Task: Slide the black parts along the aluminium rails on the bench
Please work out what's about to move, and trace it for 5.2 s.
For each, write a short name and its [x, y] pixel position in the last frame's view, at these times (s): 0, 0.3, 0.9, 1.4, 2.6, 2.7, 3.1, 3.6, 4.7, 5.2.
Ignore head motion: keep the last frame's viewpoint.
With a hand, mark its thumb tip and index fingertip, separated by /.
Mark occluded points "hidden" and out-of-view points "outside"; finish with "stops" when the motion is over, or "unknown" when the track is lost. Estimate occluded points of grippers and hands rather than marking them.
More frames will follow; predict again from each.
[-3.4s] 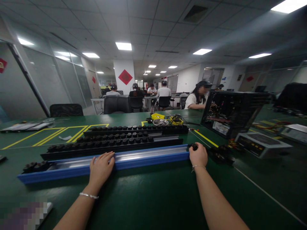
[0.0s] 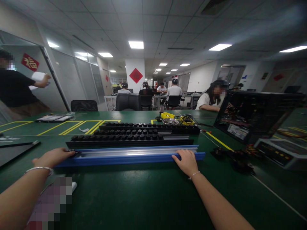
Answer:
black plastic slider part: hidden [73, 150] [76, 150] [78, 150] [86, 150] [87, 150] [88, 150] [92, 151] [102, 151] [103, 151]

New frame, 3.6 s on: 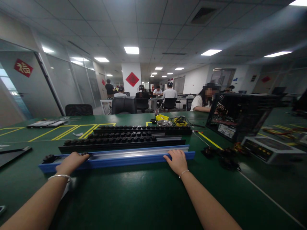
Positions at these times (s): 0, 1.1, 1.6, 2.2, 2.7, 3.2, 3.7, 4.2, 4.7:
black plastic slider part: [84, 155] [94, 154] [95, 155] [96, 154] [97, 154] [99, 154] [101, 154] [102, 154] [103, 154]
left hand: [90, 154]/[81, 158] [101, 154]/[89, 157] [101, 154]/[91, 156] [102, 154]/[92, 155] [103, 153]/[93, 154] [105, 154]/[95, 155] [106, 154]/[97, 154] [106, 154]/[99, 154] [108, 154]/[100, 154]

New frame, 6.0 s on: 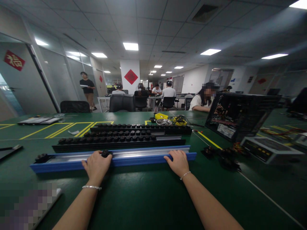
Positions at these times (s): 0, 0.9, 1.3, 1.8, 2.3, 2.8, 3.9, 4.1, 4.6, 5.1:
black plastic slider part: [105, 153] [108, 153] [109, 154] [110, 154] [111, 154] [112, 154] [116, 153] [118, 153] [125, 153] [128, 153]
left hand: [110, 154]/[103, 153] [112, 154]/[105, 153] [113, 154]/[106, 153] [114, 153]/[106, 153] [115, 154]/[108, 154] [116, 153]/[110, 154] [120, 154]/[115, 154] [121, 154]/[116, 154] [124, 156]/[121, 154] [126, 156]/[124, 154]

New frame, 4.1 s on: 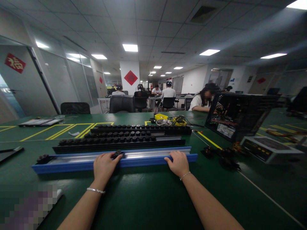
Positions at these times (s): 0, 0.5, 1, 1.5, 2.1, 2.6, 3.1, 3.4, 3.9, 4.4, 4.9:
black plastic slider part: [118, 154] [125, 154] [128, 154] [134, 154] [141, 153] [144, 153] [146, 153] [146, 152] [147, 152] [151, 151] [155, 151]
left hand: [121, 155]/[116, 155] [124, 156]/[121, 155] [126, 157]/[124, 155] [131, 160]/[131, 156] [137, 165]/[138, 156] [139, 168]/[141, 156] stops
right hand: [165, 157]/[169, 158] [166, 157]/[169, 158] [166, 157]/[169, 159] [166, 157]/[169, 159] [163, 157]/[165, 156] [158, 157]/[157, 152] [149, 156]/[150, 148] [147, 155]/[148, 148] [146, 154]/[147, 150] [151, 154]/[151, 150] [155, 153]/[155, 150]

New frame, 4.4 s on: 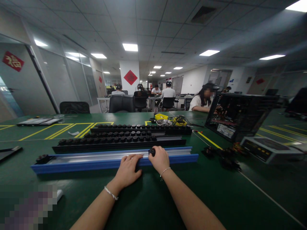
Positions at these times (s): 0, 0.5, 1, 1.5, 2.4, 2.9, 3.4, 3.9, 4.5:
black plastic slider part: [152, 151] [156, 151] [160, 151] [163, 151] [171, 150] [174, 151] [178, 150] [181, 150] [185, 149]
right hand: [152, 154]/[152, 150] [156, 153]/[156, 150] [159, 153]/[159, 149] [162, 153]/[162, 149] [169, 152]/[170, 148] [173, 151]/[174, 147] [177, 151]/[178, 146] [180, 151]/[182, 146] [184, 151]/[185, 146]

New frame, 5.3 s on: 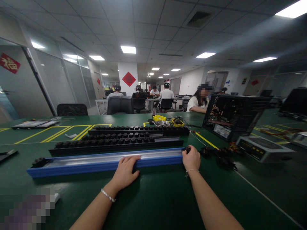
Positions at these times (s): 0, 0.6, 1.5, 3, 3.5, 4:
black plastic slider part: [188, 149] [195, 149] [203, 149] stops
black plastic slider part: [39, 162] [39, 162] [39, 162] hidden hidden [57, 160]
left hand: [137, 171]/[141, 159] [137, 171]/[141, 158] [125, 159]/[127, 150] unknown
right hand: [186, 151]/[189, 147] [193, 149]/[195, 146] [202, 151]/[203, 146] [175, 152]/[176, 159] stops

